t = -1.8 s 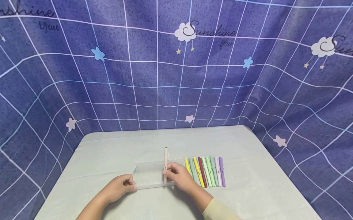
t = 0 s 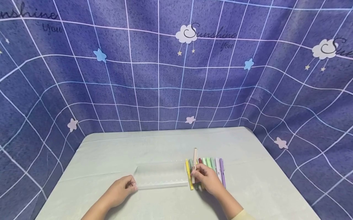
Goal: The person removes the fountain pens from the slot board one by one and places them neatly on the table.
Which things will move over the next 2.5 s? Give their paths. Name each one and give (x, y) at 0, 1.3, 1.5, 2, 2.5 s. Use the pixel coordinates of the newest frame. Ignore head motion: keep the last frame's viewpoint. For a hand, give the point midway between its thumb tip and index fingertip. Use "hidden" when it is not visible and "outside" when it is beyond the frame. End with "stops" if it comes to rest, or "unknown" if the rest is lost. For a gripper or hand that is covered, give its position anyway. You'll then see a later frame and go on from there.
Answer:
pale pink fountain pen: (195, 166) (218, 166) (221, 166) (231, 167) (229, 173)
right hand: (189, 172) (213, 171) (215, 171) (225, 170) (226, 177)

